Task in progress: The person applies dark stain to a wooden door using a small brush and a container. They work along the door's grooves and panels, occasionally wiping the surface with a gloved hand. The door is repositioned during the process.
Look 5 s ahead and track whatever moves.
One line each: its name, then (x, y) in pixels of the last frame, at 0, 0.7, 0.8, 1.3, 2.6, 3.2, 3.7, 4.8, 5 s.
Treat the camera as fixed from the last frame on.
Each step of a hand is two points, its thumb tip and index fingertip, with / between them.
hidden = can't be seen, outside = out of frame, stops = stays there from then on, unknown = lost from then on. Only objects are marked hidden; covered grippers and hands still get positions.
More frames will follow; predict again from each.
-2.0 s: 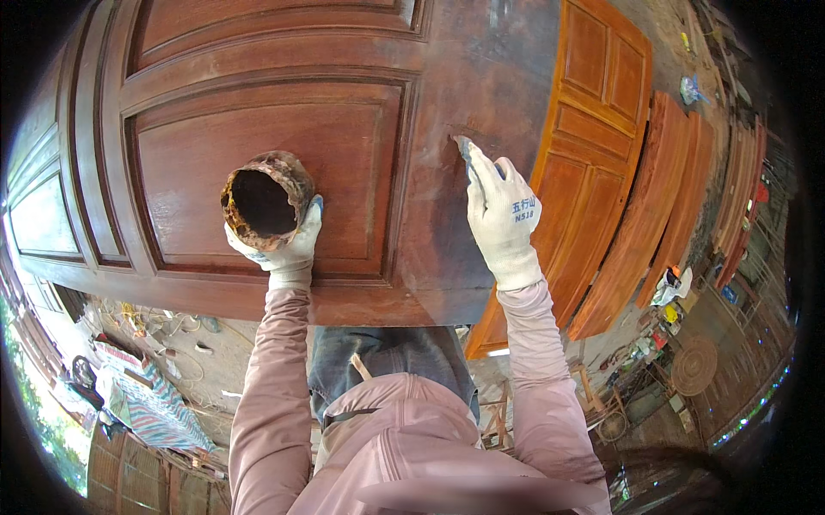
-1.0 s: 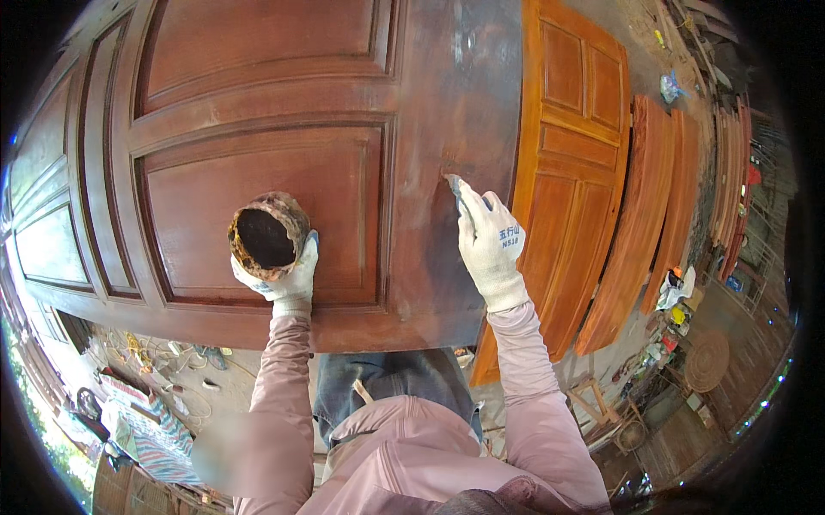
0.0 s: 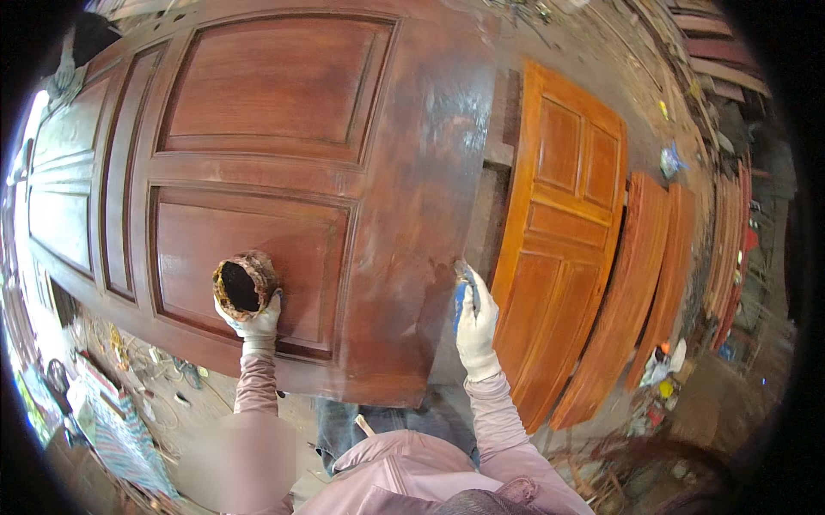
crusty round stain container: (245, 286) (236, 280) (237, 280) (246, 308) (246, 361) (243, 352) (248, 356) stops
small thin brush: (463, 273) (559, 188) (556, 181) (495, 72) (452, 49) (451, 54) (457, 46) (433, 43) (437, 47)
left hand: (275, 290)/(221, 279) (266, 264)/(220, 274) (265, 264)/(220, 275) (266, 299)/(238, 304) (274, 355)/(266, 353) (272, 339)/(265, 344) (281, 348)/(266, 348) (282, 352)/(270, 354) (280, 352)/(271, 355)
right hand: (464, 285)/(464, 266) (563, 199)/(555, 180) (558, 191)/(549, 171) (502, 83)/(492, 64) (463, 65)/(455, 44) (465, 64)/(455, 47) (468, 59)/(459, 43) (452, 64)/(433, 38) (461, 67)/(441, 46)

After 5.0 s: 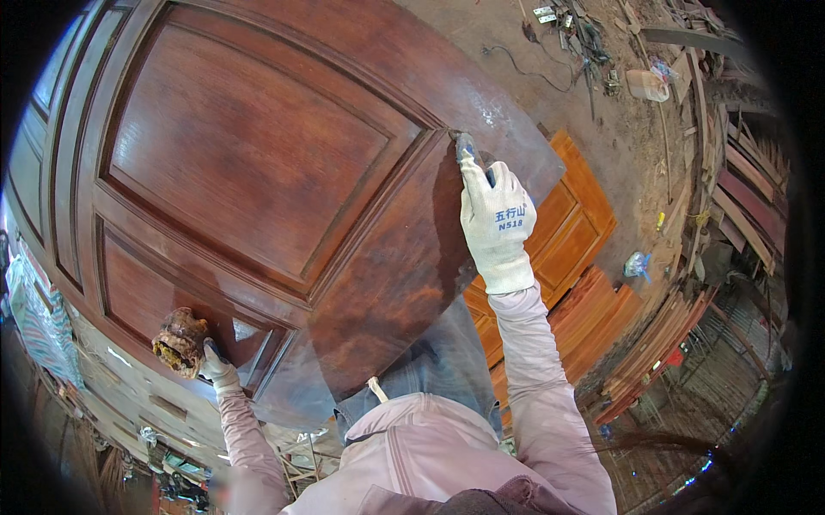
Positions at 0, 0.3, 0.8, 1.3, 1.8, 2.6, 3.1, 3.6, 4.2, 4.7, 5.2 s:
crusty round stain container: (181, 341) (184, 341) (182, 342) (177, 340) (217, 341) (299, 287) (297, 287) (292, 283) (291, 279) (294, 277) (296, 274)
small thin brush: (463, 147) (475, 146) (481, 152) (462, 138) (475, 134) (467, 136) (451, 128) (522, 155) (547, 201) (533, 198) (535, 201)
left hand: (205, 341)/(197, 337) (207, 338)/(202, 337) (205, 339)/(200, 334) (205, 344)/(196, 335) (254, 338)/(231, 345) (339, 278)/(276, 296) (336, 276)/(275, 293) (334, 272)/(272, 287) (331, 270)/(273, 283) (331, 269)/(269, 284) (332, 262)/(268, 276)
right hand: (473, 186)/(467, 153) (484, 185)/(480, 144) (512, 178)/(484, 150) (500, 146)/(462, 138) (515, 126)/(487, 134) (499, 116)/(478, 134) (491, 106)/(451, 126) (557, 144)/(519, 151) (574, 219)/(549, 199) (542, 230)/(536, 201) (533, 231)/(536, 202)

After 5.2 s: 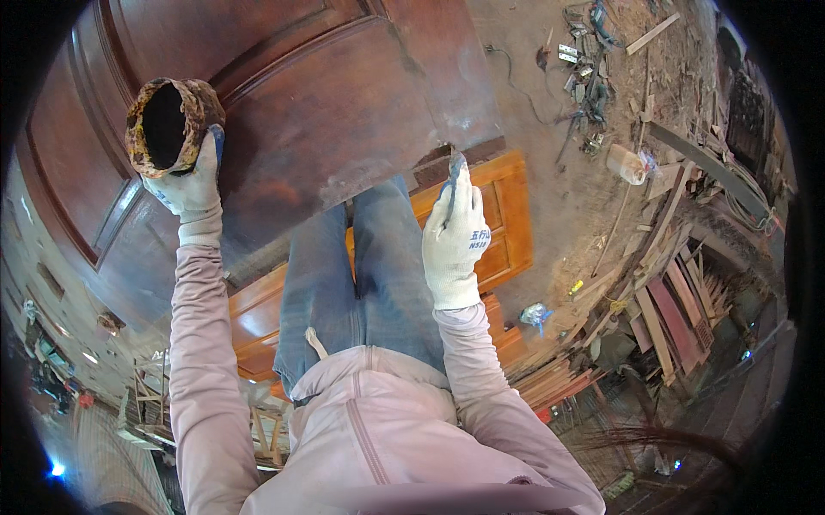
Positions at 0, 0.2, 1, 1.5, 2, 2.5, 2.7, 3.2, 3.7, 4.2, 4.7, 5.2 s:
crusty round stain container: (174, 127) (171, 130) (169, 136) (167, 135) (169, 134) (170, 137) (170, 138) (174, 139) (178, 143) (189, 150) (201, 155) (212, 153)
small thin brush: (455, 162) (440, 165) (446, 162) (435, 168) (442, 159) (427, 158) (435, 131) (418, 170) (442, 166) (489, 117) outside outside
left hand: (211, 129)/(150, 121) (208, 132)/(145, 126) (206, 135)/(140, 131) (197, 138)/(139, 132) (205, 137)/(139, 134) (209, 138)/(142, 133) (208, 141)/(141, 137) (214, 142)/(146, 135) (215, 147)/(154, 134) (230, 160)/(163, 140) (240, 166)/(164, 145) (253, 160)/(185, 136)
right hand: (438, 194)/(455, 163) (431, 194)/(447, 163) (428, 197)/(444, 163) (431, 197)/(445, 164) (429, 194)/(441, 159) (433, 187)/(440, 151) (429, 177)/(438, 138) (425, 195)/(431, 156) (432, 199)/(446, 164) (480, 137)/(493, 107) outside outside

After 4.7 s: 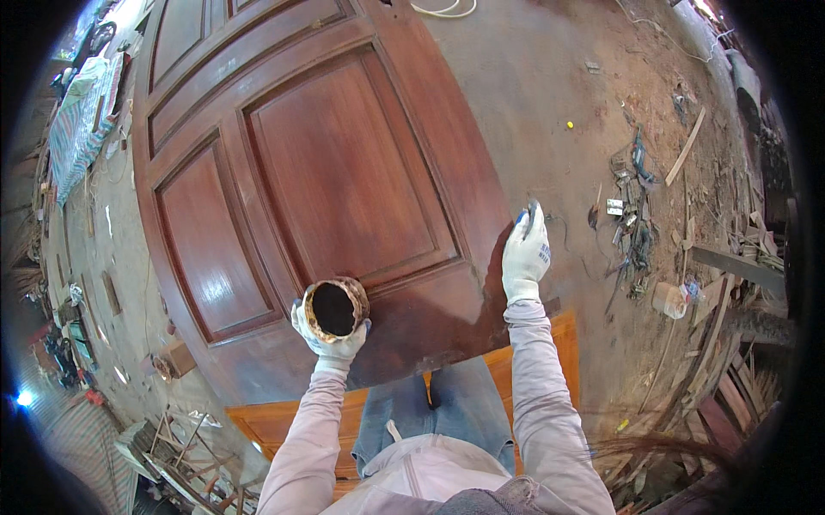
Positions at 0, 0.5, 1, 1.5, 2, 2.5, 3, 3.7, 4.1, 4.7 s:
crusty round stain container: (335, 309) (343, 310) (349, 301) (344, 295) (335, 289) (337, 294) (359, 251) (231, 83) (239, 84) (243, 88)
small thin brush: (531, 210) (532, 212) (533, 209) (529, 206) (495, 216) (585, 177) (579, 61) outside outside outside
left hand: (360, 323)/(310, 294) (372, 322)/(325, 292) (375, 315)/(329, 285) (373, 310)/(318, 282) (357, 275)/(315, 296) (362, 281)/(320, 301) (360, 220)/(344, 264) (252, 60)/(225, 97) (255, 64)/(228, 100) (259, 69)/(230, 104)
right hand: (526, 216)/(536, 202) (527, 214)/(535, 202) (531, 209)/(536, 199) (523, 207)/(532, 196) (497, 219)/(497, 205) (583, 172)/(579, 176) (579, 62)/(579, 68) outside outside outside

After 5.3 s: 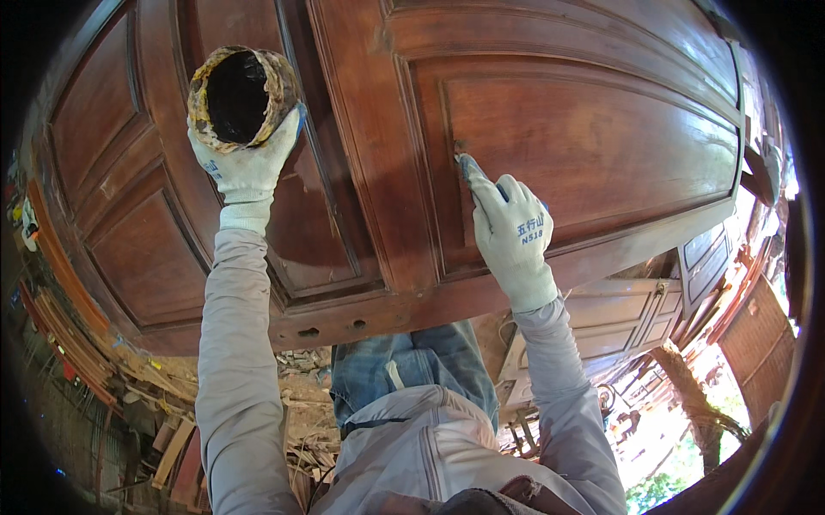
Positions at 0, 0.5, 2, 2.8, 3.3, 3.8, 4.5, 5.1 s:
crusty round stain container: (242, 99) (243, 99) (242, 103) (243, 98) (239, 98) (223, 116) (210, 110) (217, 100)
small thin brush: (464, 165) (461, 167) (450, 166) (416, 183) (447, 280) (393, 338) (394, 331) (360, 336)
left hand: (287, 109)/(214, 85) (289, 107)/(216, 82) (292, 115)/(217, 89) (290, 115)/(216, 89) (298, 107)/(220, 82) (267, 100)/(196, 79) (254, 86)/(180, 72) (267, 87)/(196, 71)
right hand: (480, 204)/(469, 173) (482, 203)/(470, 171) (465, 200)/(460, 163) (424, 201)/(439, 206) (448, 287)/(455, 274) (406, 341)/(411, 335) (400, 336)/(408, 331) (379, 345)/(381, 338)

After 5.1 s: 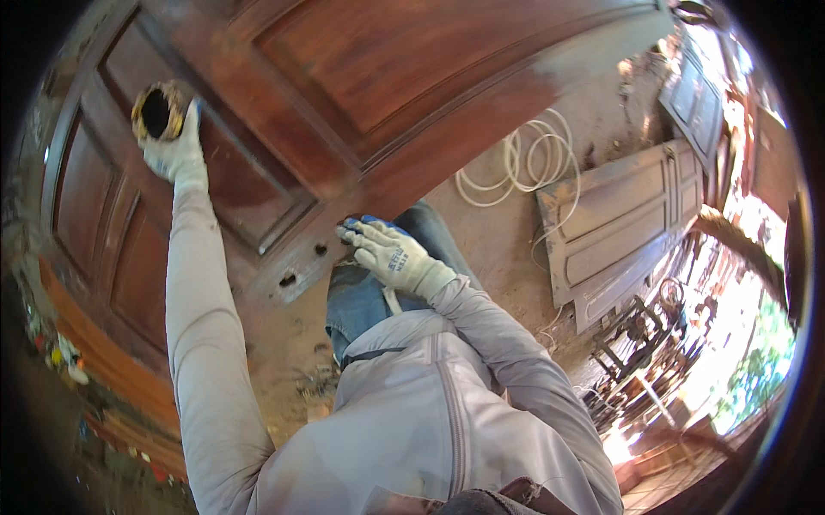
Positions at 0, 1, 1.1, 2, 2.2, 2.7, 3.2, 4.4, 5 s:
crusty round stain container: (160, 112) (394, 18) (410, 5) (408, 0) (405, 0) outside stops
small thin brush: (346, 263) (474, 113) (487, 106) (501, 53) (519, 35) outside hidden outside hidden
left hand: (196, 102)/(147, 117) (369, 37)/(308, 43) (383, 28)/(326, 34) (386, 46)/(328, 49) (381, 46)/(319, 55) (434, 10)/(410, 48) outside/(446, 5) outside/(445, 2) outside
right hand: (368, 266)/(366, 257) (485, 125)/(486, 118) (498, 115)/(499, 110) (517, 66)/(511, 55) (535, 46)/(527, 33) outside outside outside outside

